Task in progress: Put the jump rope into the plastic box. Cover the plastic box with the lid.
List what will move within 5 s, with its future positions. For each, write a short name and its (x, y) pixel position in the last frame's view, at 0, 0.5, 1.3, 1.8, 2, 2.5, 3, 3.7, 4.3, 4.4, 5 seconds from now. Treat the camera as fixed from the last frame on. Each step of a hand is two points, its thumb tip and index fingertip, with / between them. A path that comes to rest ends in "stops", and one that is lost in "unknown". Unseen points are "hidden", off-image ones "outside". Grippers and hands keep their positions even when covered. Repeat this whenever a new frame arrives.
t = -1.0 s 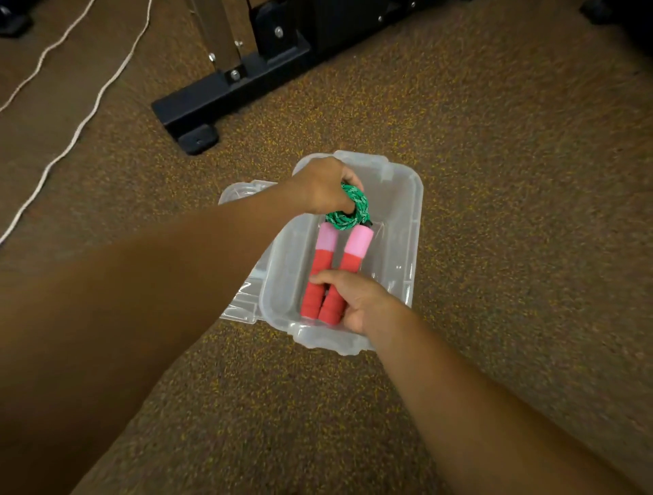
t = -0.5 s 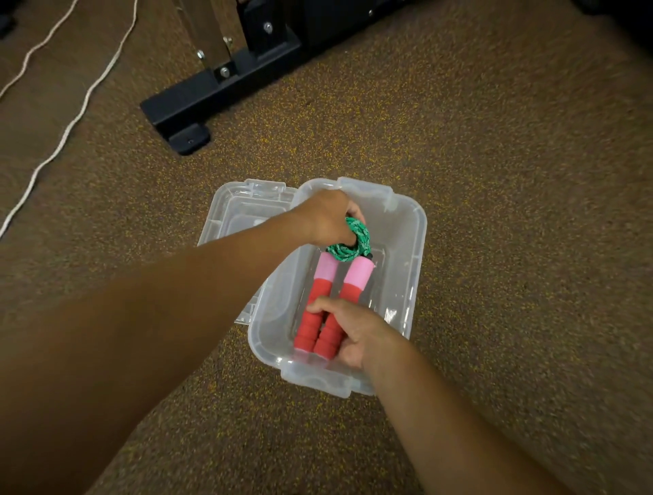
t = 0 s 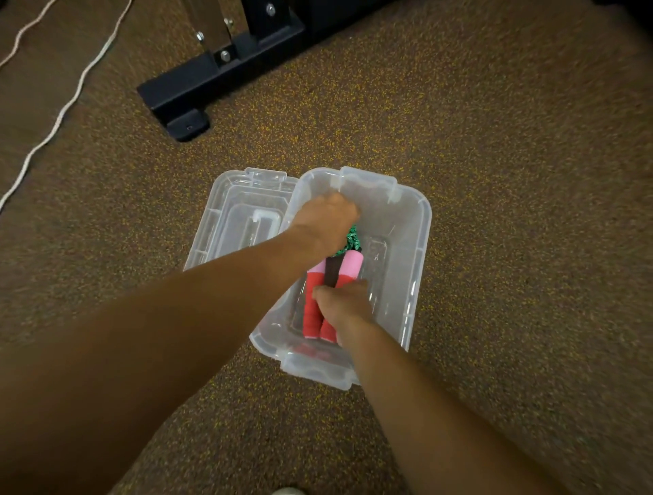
clear plastic lid with white handle: (245, 227) (245, 227) (245, 227) (251, 239) (239, 241) (308, 230) (356, 275) (347, 275) (341, 275) stops
left hand: (336, 232)/(348, 215) (327, 226)/(335, 222) (228, 268)/(231, 256) (227, 279)/(189, 251) (212, 273)/(187, 265) (319, 296)/(281, 284) (299, 276)/(299, 249) (281, 242)/(282, 243) (357, 160)/(341, 177) (355, 160)/(357, 165) (357, 152)/(342, 168)
right hand: (314, 283)/(332, 289) (332, 281)/(334, 282) (320, 271)/(309, 256) (303, 277)/(293, 262) (303, 277)/(292, 263) (346, 241)/(326, 228) (414, 264)/(430, 239) (415, 260)/(437, 236) (394, 170)/(399, 172) (396, 169)/(409, 163) (393, 172)/(397, 167)

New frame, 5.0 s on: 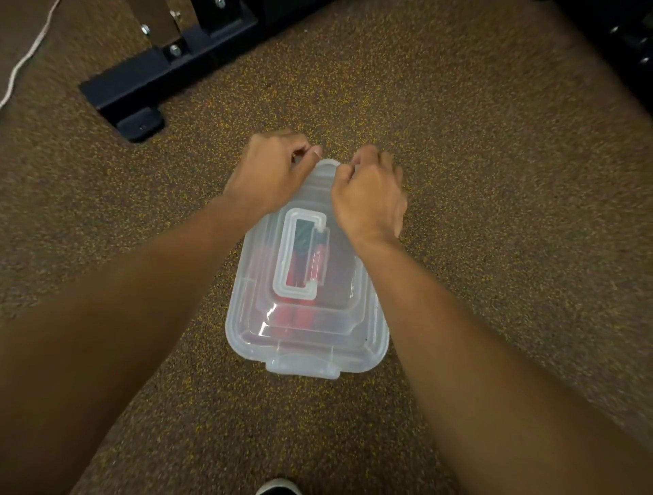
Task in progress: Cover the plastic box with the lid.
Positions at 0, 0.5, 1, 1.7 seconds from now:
left hand: (317, 147)/(304, 163) (296, 348)/(289, 315) (281, 381)/(285, 322) (269, 370)/(274, 330)
right hand: (353, 165)/(358, 160) (343, 358)/(347, 317) (341, 362)/(344, 327) (325, 383)/(338, 328)

